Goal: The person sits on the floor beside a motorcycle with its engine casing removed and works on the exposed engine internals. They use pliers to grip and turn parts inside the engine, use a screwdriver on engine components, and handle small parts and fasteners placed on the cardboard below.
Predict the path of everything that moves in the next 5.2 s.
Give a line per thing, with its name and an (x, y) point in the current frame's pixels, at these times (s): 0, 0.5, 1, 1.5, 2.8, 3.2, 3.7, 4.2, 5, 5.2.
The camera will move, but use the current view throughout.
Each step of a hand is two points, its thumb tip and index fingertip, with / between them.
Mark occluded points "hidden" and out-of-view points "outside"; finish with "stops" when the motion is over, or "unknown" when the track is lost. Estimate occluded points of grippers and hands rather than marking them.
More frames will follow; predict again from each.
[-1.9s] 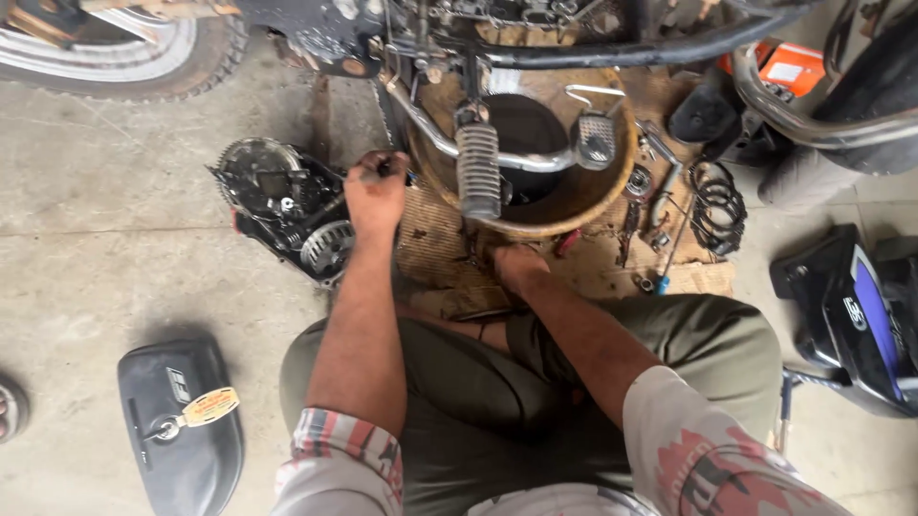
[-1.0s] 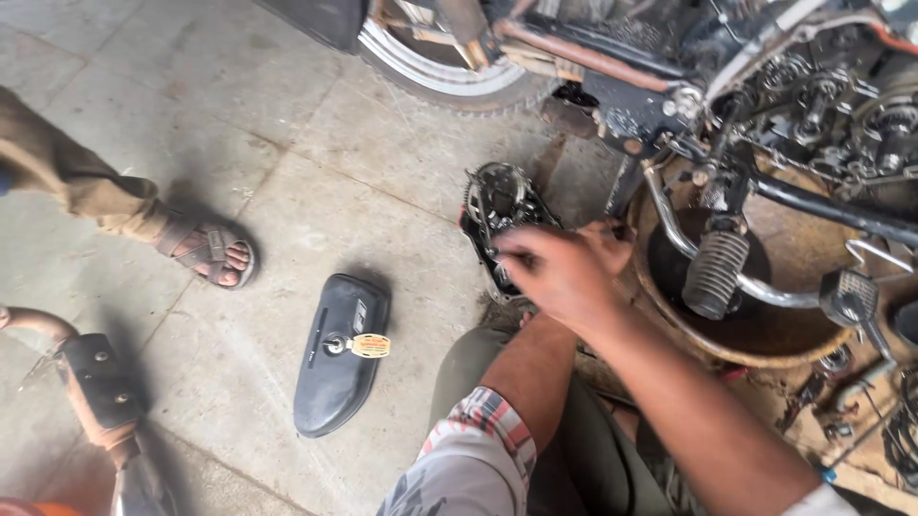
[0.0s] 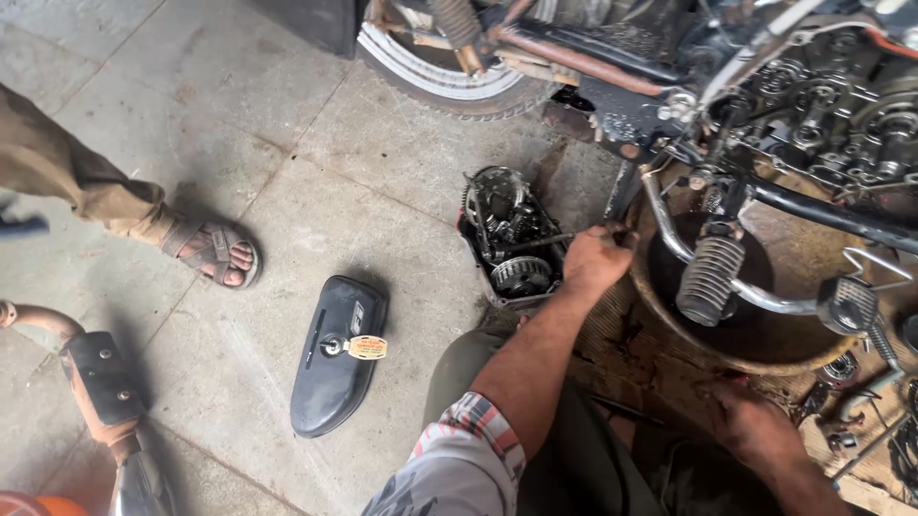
left hand: (634, 238)/(623, 235) (571, 234)/(582, 231) (603, 242)/(595, 241) (617, 239)/(604, 238) stops
right hand: (707, 400)/(700, 383) (679, 413)/(678, 405) outside outside outside outside outside outside outside outside

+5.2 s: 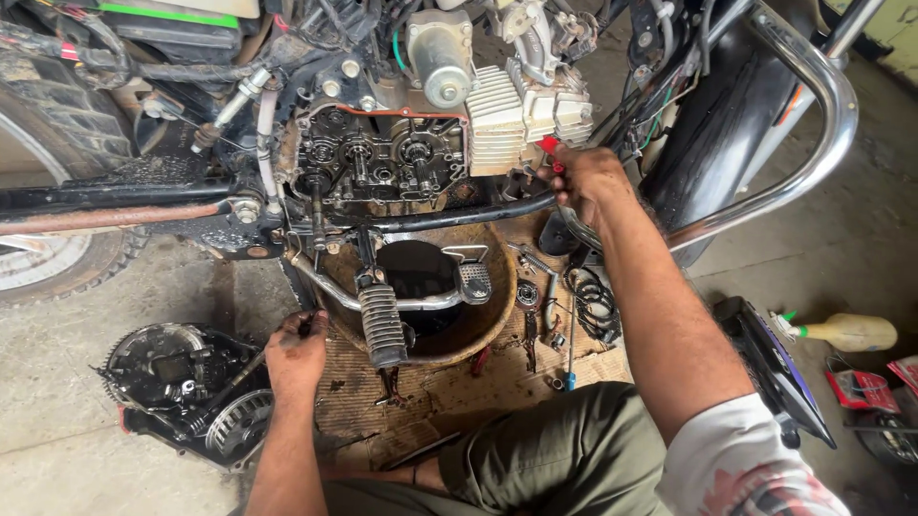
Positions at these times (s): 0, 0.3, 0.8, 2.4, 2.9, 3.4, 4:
red spark plug cap: (551, 149) (557, 146) (559, 152) hidden (584, 164) stops
large metal pliers: hidden hidden hidden (636, 457) (649, 488) (648, 477) (646, 443)
right hand: (561, 145)/(551, 164) (553, 157)/(556, 175) (578, 140)/(554, 163) outside/(683, 515) outside outside (644, 513)/(648, 508)

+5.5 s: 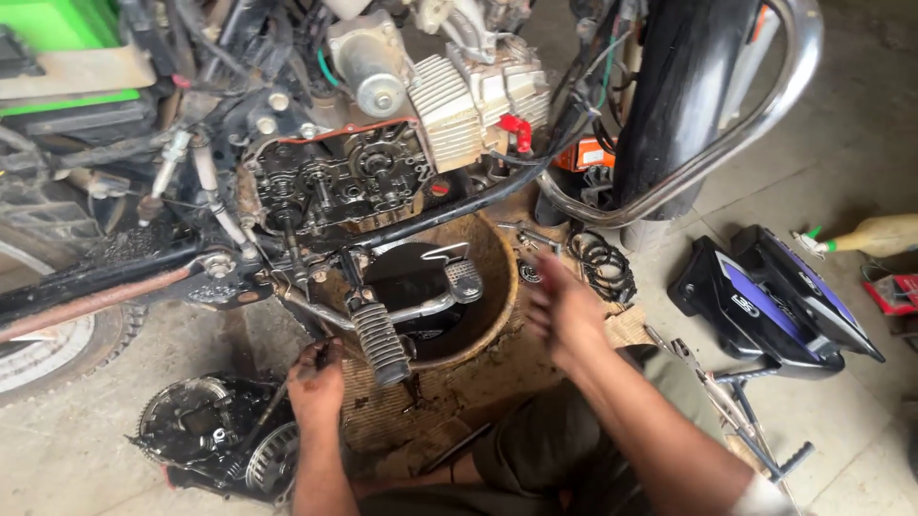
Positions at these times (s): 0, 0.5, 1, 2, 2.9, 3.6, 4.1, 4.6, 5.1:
red-handled screwdriver: hidden (448, 192) (455, 180) hidden hidden hidden hidden (526, 174) hidden
right hand: (550, 256)/(533, 266) (461, 164)/(456, 163) (477, 159)/(460, 161) (480, 143)/(448, 156) (472, 146)/(465, 154) (478, 113)/(472, 157) (482, 165)/(486, 140) (512, 184)/(518, 170) (546, 147)/(550, 134)

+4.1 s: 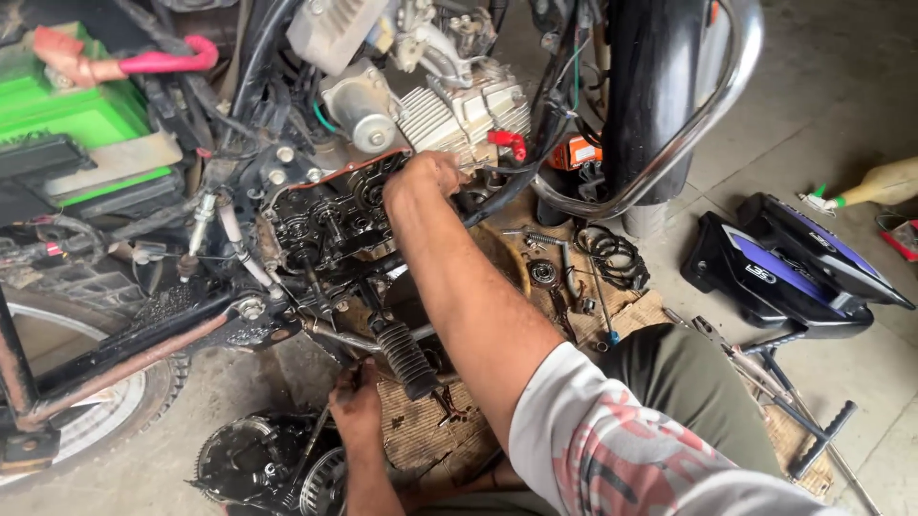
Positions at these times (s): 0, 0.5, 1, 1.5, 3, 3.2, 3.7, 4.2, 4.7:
red spark plug cap: (509, 142) (509, 142) (510, 129) (586, 297) (571, 278) stops
red-handled screwdriver: hidden (509, 176) hidden hidden (626, 332) stops
left hand: (371, 360)/(373, 365) (369, 362)/(370, 366) (368, 360)/(363, 363) (347, 356)/(356, 354) (353, 372)/(353, 374) (354, 373)/(354, 375) (359, 370)/(358, 374) (353, 375)/(349, 379) (349, 375)/(353, 381)
right hand: (474, 171)/(474, 147) (500, 186)/(504, 172) (527, 145)/(530, 132) (584, 307)/(589, 298) (547, 312)/(539, 304) (673, 209)/(582, 158) (608, 263)/(592, 264) (565, 86)/(546, 82) (549, 65)/(539, 69)

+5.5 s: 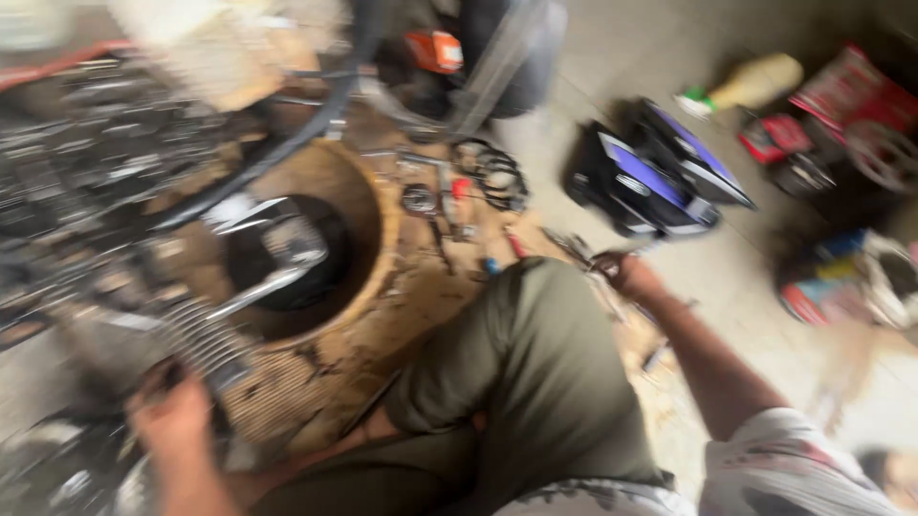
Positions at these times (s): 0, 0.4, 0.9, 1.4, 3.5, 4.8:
left hand: (142, 384)/(157, 365) (168, 405)/(163, 401) (156, 411)/(140, 421) outside (135, 405)/(138, 399) (143, 382)/(142, 382)
right hand: (597, 270)/(594, 261) (582, 351)/(594, 310) (586, 311)/(572, 295) (682, 111)/(672, 87) (605, 310)/(612, 293) (455, 223)/(448, 216)

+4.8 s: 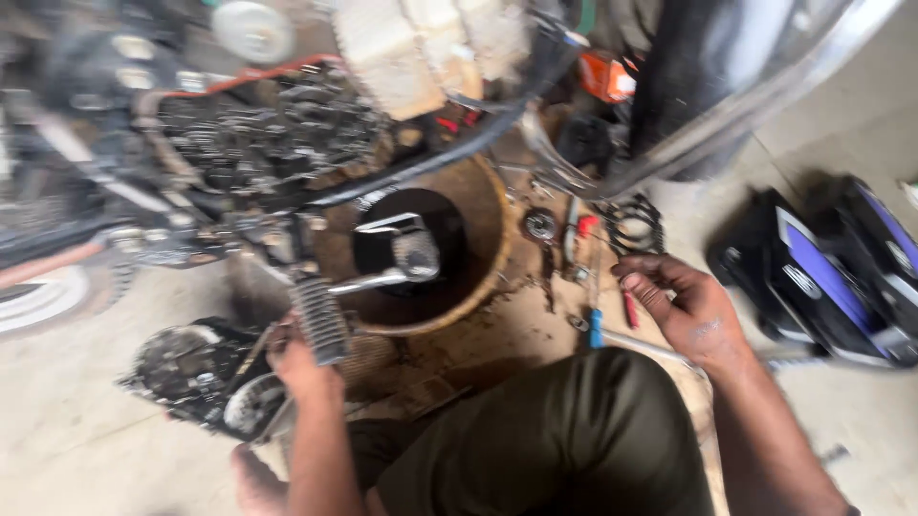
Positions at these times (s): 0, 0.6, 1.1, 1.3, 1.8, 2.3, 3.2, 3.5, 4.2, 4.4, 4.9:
left hand: (295, 314)/(293, 313) (309, 308)/(316, 309) (310, 303)/(316, 299) (308, 308)/(313, 303) (316, 312)/(319, 306) (315, 315)/(322, 309) (317, 309)/(326, 305) (318, 307)/(328, 302) (318, 299)/(323, 293) (322, 298)/(323, 291) (326, 312)/(330, 305)
right hand: (629, 286)/(620, 274) (461, 214)/(435, 172) (465, 242)/(440, 187) (456, 251)/(434, 197) (447, 258)/(438, 206) (468, 238)/(460, 193) (458, 245)/(451, 205) (457, 241)/(452, 203) (507, 199)/(504, 188) (544, 174)/(538, 166) (611, 123)/(566, 131)

